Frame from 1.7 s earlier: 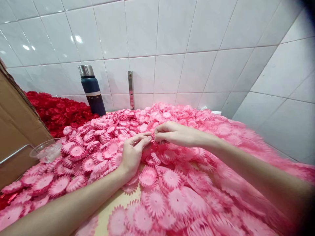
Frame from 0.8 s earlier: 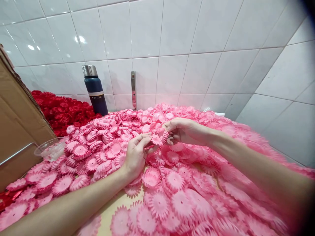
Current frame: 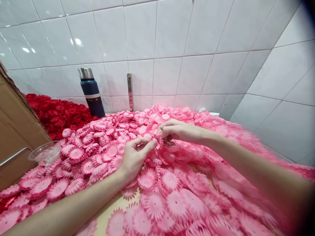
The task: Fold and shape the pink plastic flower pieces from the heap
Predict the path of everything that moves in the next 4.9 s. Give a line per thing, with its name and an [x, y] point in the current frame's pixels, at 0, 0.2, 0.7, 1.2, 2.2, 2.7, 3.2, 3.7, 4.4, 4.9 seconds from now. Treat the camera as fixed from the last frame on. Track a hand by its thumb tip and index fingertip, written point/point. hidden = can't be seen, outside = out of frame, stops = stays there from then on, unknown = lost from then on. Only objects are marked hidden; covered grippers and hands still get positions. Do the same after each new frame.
pink plastic flower piece: [157, 140] [153, 141] [152, 137] [154, 140] [157, 145] [150, 135] [152, 143] [157, 145] hidden hidden
pink plastic flower piece: hidden hidden hidden hidden hidden hidden hidden hidden [161, 141] [154, 140]
left hand: [156, 142]/[157, 145] [153, 141]/[152, 145] [152, 139]/[153, 144] [154, 139]/[154, 144] [157, 142]/[159, 149] [151, 135]/[156, 137] [154, 140]/[160, 146] [154, 142]/[161, 147] [152, 141]/[152, 137] [157, 145]/[153, 135]
right hand: [160, 135]/[169, 142] [150, 150]/[162, 145] [155, 132]/[157, 136] [157, 136]/[160, 139] [157, 140]/[161, 143] [151, 137]/[150, 135] [150, 133]/[149, 135] [176, 106]/[177, 106] [168, 146]/[166, 141] [159, 145]/[155, 140]

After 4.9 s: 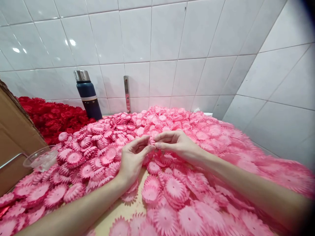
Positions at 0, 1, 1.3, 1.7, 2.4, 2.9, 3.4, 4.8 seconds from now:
pink plastic flower piece: [152, 142] [157, 146] [158, 145] [159, 146] [159, 145] [157, 145] [157, 146] [147, 142]
left hand: [155, 146]/[151, 136] [159, 149]/[158, 140] [160, 149]/[160, 141] [160, 151]/[160, 142] [161, 151]/[160, 142] [158, 148]/[159, 149] [157, 147]/[160, 151] [146, 140]/[147, 141]
right hand: [157, 147]/[153, 141] [161, 149]/[158, 144] [160, 148]/[159, 144] [161, 149]/[161, 145] [161, 149]/[163, 145] [161, 149]/[164, 145] [160, 151]/[161, 148] [176, 117]/[176, 113]

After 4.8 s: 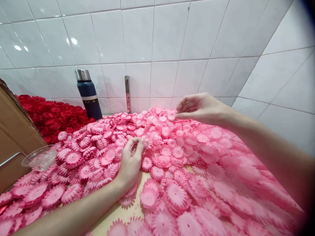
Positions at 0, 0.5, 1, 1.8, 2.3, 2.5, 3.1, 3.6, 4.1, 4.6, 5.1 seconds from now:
pink plastic flower piece: [147, 143] [156, 144] [155, 147] [156, 145] [157, 146] [158, 147] [158, 146] [156, 146] stops
left hand: [145, 141]/[146, 142] [157, 147]/[156, 150] [158, 149]/[158, 152] [158, 148]/[158, 151] [160, 150]/[160, 150] [159, 150]/[160, 150] [159, 150]/[158, 151] [156, 146]/[154, 152] [151, 144]/[153, 151] [154, 145]/[154, 151] [152, 146]/[149, 157]
right hand: [176, 118]/[177, 114] [161, 144]/[160, 143] [159, 150]/[157, 145] [164, 145]/[160, 145] [165, 148]/[159, 147] [167, 146]/[161, 145] [165, 145]/[160, 147] [170, 133]/[167, 135] [167, 135]/[159, 140] [163, 142]/[157, 147] [162, 134]/[164, 131]

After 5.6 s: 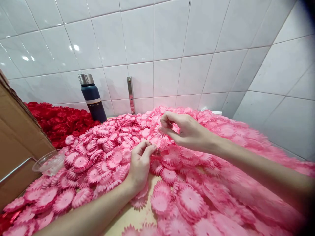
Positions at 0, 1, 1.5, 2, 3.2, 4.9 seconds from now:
left hand: [155, 145]/[155, 154] [155, 144]/[156, 155] [153, 143]/[156, 158] [160, 145]/[158, 146] [157, 145]/[156, 151] [156, 144]/[146, 131]
right hand: [165, 130]/[168, 132] [155, 132]/[149, 132] [171, 126]/[182, 133] [160, 144]/[161, 150] [168, 123]/[175, 119] [172, 120]/[174, 125]

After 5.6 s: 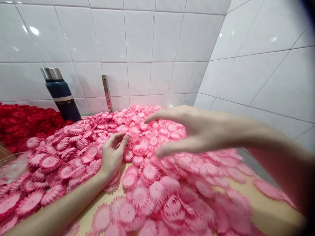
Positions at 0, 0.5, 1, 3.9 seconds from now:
left hand: [130, 138]/[128, 135] [130, 140]/[128, 136] [125, 137]/[124, 135] [121, 136]/[121, 135]
right hand: [166, 154]/[148, 123] outside/[147, 184] [162, 165]/[150, 159] [149, 174]/[141, 161]

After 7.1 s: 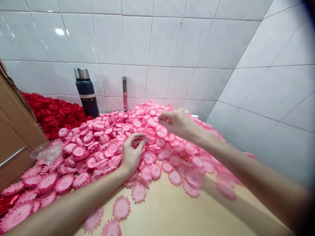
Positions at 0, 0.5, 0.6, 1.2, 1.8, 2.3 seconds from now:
left hand: [148, 140]/[147, 137] [153, 144]/[150, 141] [152, 143]/[149, 140] [153, 143]/[155, 144] stops
right hand: [158, 121]/[159, 125] [159, 146]/[153, 135] [156, 145]/[151, 135] [156, 147]/[153, 141] [155, 142]/[155, 138] [155, 141]/[156, 138]

